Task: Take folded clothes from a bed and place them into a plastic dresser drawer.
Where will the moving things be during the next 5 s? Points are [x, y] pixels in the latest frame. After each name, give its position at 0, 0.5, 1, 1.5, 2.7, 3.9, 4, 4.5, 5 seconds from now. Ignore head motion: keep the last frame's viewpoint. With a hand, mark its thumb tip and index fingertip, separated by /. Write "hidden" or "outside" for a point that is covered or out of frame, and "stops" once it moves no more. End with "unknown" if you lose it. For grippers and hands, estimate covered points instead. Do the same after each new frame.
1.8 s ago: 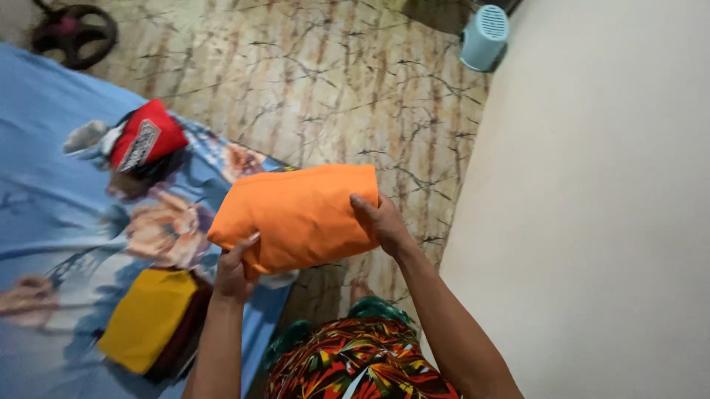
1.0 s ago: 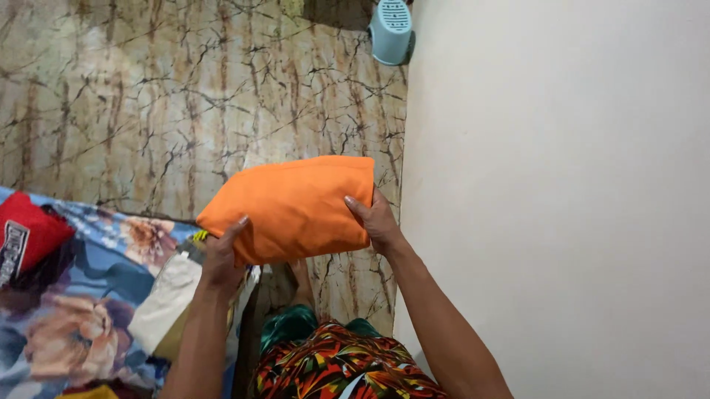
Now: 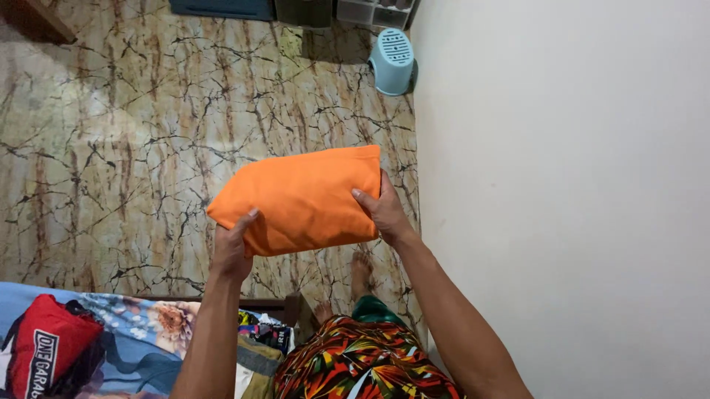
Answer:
folded orange cloth: [302, 202] [316, 151] [300, 89] [249, 21] outside outside outside outside outside
left hand: [252, 214]/[247, 196] [269, 164]/[262, 150] [257, 99]/[251, 87] [201, 23]/[198, 18] outside outside outside outside outside
right hand: [354, 190]/[360, 170] [366, 139]/[365, 133] [346, 79]/[347, 75] [290, 14]/outside outside outside outside outside outside

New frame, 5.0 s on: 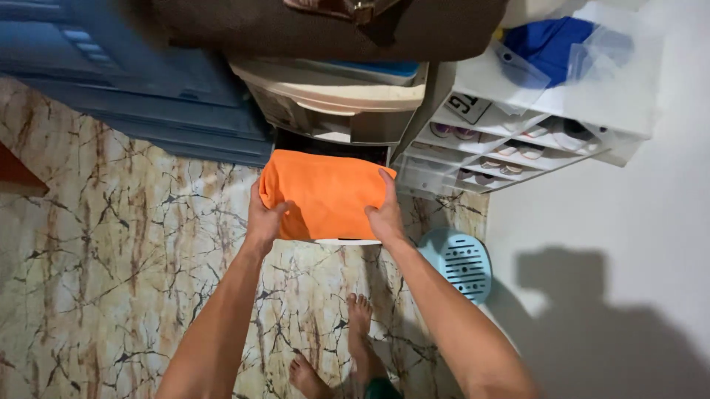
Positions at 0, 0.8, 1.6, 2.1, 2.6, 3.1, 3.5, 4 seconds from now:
folded orange cloth: [328, 197] [326, 152] [318, 160] [311, 156] [311, 161] [306, 159] [292, 156] [292, 156]
left hand: [289, 204]/[270, 175] [298, 209]/[289, 167] [314, 230]/[304, 178] [321, 176]/[308, 154] [322, 182]/[310, 159] [312, 212]/[292, 168] [296, 212]/[272, 178] [250, 273]/[218, 245]
right hand: [369, 208]/[383, 170] [355, 209]/[367, 170] [340, 230]/[344, 180] [324, 183]/[342, 163] [324, 180]/[347, 160] [317, 189]/[341, 157] [323, 194]/[342, 165] [315, 209]/[329, 178]

